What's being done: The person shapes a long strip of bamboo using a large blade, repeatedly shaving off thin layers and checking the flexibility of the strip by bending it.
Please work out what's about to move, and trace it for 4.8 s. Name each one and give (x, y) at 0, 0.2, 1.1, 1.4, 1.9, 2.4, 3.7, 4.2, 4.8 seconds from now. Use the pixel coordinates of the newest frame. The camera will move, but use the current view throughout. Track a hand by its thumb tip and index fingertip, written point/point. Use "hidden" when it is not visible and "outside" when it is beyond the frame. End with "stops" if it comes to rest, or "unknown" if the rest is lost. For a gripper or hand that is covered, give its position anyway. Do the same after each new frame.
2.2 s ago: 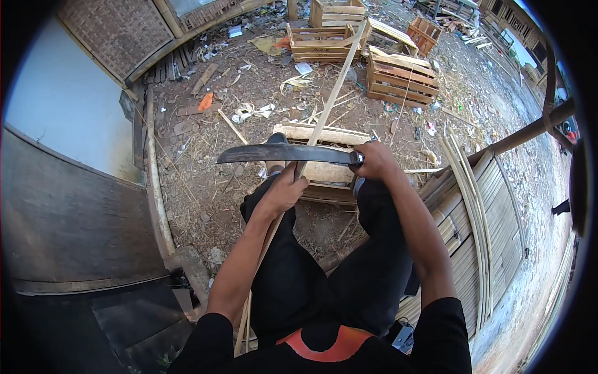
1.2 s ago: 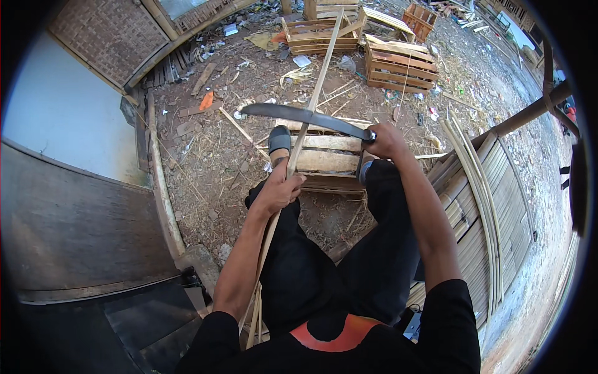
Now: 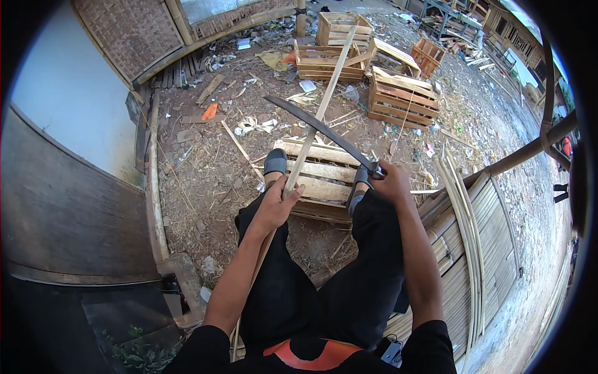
large machete: (331, 134) (297, 170) (341, 116) (336, 129) (316, 162) (320, 134) (316, 186) (316, 175) (322, 125)
long bamboo strip: (292, 180) (287, 190) (299, 209) (296, 214) (276, 250) (243, 236) (212, 231) (222, 223) (229, 216)
left hand: (301, 188)/(299, 188) (303, 193)/(296, 187) (309, 210)/(299, 206) (308, 211)/(299, 203) (294, 250)/(289, 239) (258, 232)/(248, 236) (224, 232)/(214, 234) (228, 223)/(216, 222) (238, 209)/(229, 200)
right hand: (369, 178)/(375, 172) (353, 187)/(359, 179) (363, 171)/(368, 170) (367, 173)/(372, 165) (362, 182)/(366, 173) (356, 178)/(360, 166) (327, 200)/(331, 199) (329, 192)/(340, 184) (333, 167)/(344, 159)

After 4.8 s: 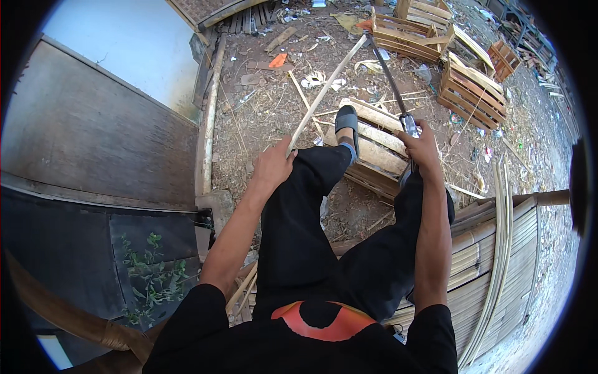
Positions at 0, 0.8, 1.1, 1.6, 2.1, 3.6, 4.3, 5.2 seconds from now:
large machete: (394, 89) (315, 125) (309, 150) (300, 164) (313, 83) (333, 93) (357, 90) (320, 94)
long bamboo strip: (283, 157) (322, 140) (321, 153) (306, 159) (300, 166) (292, 170) (309, 164) (306, 163)
left hand: (295, 152)/(287, 141) (333, 136)/(322, 134) (334, 153)/(324, 147) (318, 164)/(309, 155) (311, 164)/(300, 172) (308, 168)/(293, 175) (314, 168)/(305, 173) (311, 167)/(302, 173)
right hand: (397, 133)/(409, 128) (380, 155)/(380, 141) (381, 161)/(379, 150) (372, 156)/(370, 148) (363, 134)/(366, 130) (362, 136)/(367, 130) (394, 141)/(398, 131) (364, 144)/(370, 137)

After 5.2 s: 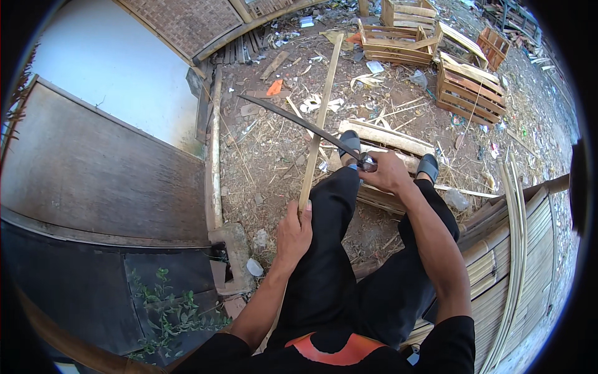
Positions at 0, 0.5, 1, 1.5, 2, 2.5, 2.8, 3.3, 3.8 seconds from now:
large machete: (311, 127) (287, 170) (290, 136) (304, 118) (282, 183) (286, 177) (295, 171) (313, 158) (297, 178)
long bamboo strip: (304, 201) (293, 207) (284, 220) (277, 222) (276, 215) (283, 214) (293, 210) stops
left hand: (309, 205)/(301, 211) (297, 210)/(292, 219) (288, 223)/(283, 232) (281, 226)/(276, 235) (279, 220)/(276, 228) (287, 217)/(283, 224) (297, 213)/(292, 222) stops
right hand: (361, 173)/(367, 164) (350, 173)/(356, 165) (348, 161)/(353, 155) (353, 152)/(360, 148) (341, 181)/(341, 172) (334, 192)/(350, 176) (345, 188)/(354, 173) (357, 179)/(372, 171) (345, 185)/(367, 178)

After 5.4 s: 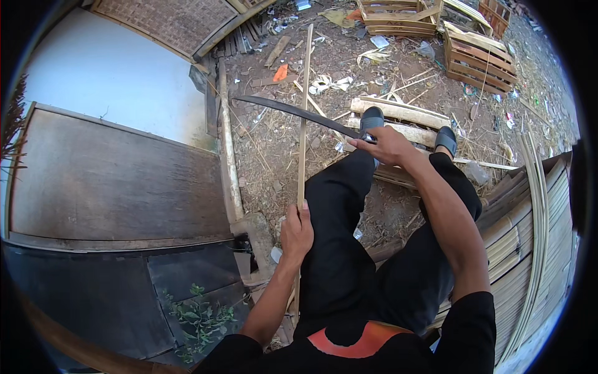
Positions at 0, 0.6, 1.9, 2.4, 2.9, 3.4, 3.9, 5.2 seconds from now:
large machete: (310, 116) (333, 125) (474, 127) (456, 123) (472, 128) (473, 122) (430, 88) (416, 77)
long bamboo strip: (301, 198) (316, 193) (325, 139) (311, 108) (326, 99) (342, 43) (396, 17) (450, 103)
left hand: (305, 204)/(301, 212) (321, 197)/(313, 203) (335, 137)/(323, 141) (348, 105)/(343, 95) (347, 107)/(347, 104) (355, 58)/(355, 62) (409, 46)/(410, 54) (473, 114)/(499, 108)
right hand: (354, 143)/(370, 143) (379, 156)/(396, 156) (459, 120)/(458, 125) (446, 120)/(450, 127) (462, 118)/(467, 127) (461, 117)/(467, 127) (414, 112)/(410, 110) (407, 109)/(406, 119)

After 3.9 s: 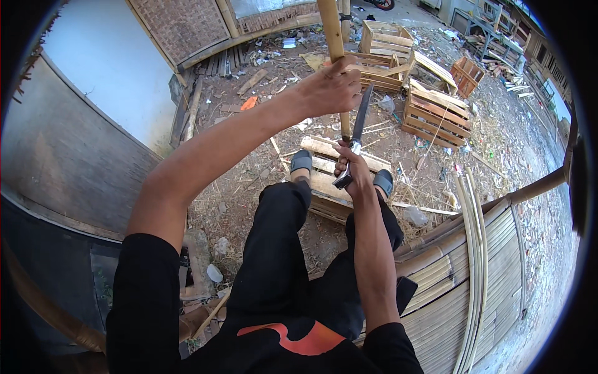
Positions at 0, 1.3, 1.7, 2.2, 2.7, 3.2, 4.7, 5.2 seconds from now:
large machete: (359, 126) (348, 117) (358, 132) (351, 145) (339, 159) (317, 176) (336, 180) (333, 190)
long bamboo strip: (339, 67) (374, 139) (355, 145) (296, 179) (291, 187) (226, 173) (259, 173) (254, 183)
left hand: (340, 90)/(339, 96) (385, 143)/(409, 137) (307, 195)/(305, 179) (225, 237)/(227, 213) (194, 281)/(202, 245) (65, 170)/(103, 185) (295, 161)/(298, 180) (299, 165)/(292, 188)
right hand: (341, 144)/(339, 143) (335, 142)/(334, 150) (340, 151)/(337, 154) (334, 153)/(336, 157) (327, 161)/(325, 167) (321, 181)/(313, 201) (327, 237)/(330, 235) (319, 235)/(324, 242)

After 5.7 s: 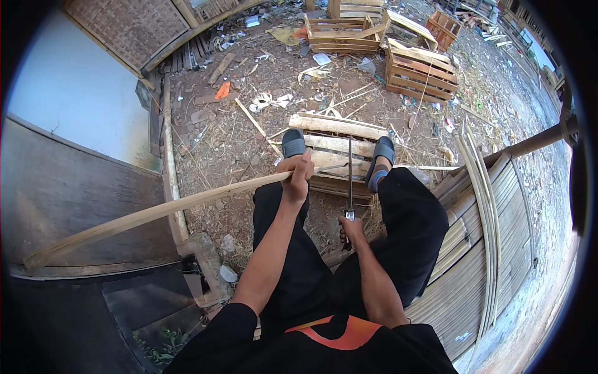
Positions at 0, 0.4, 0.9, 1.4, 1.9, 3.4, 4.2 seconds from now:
large machete: (350, 182) (352, 173) (338, 162) (340, 164) (338, 171) (347, 186) (354, 193)
left hand: (303, 155)/(298, 178) (309, 156)/(301, 180) (293, 152)/(290, 177) (295, 156)/(292, 181) (288, 155)/(286, 179) (276, 150)/(275, 176) (280, 149)/(280, 174)

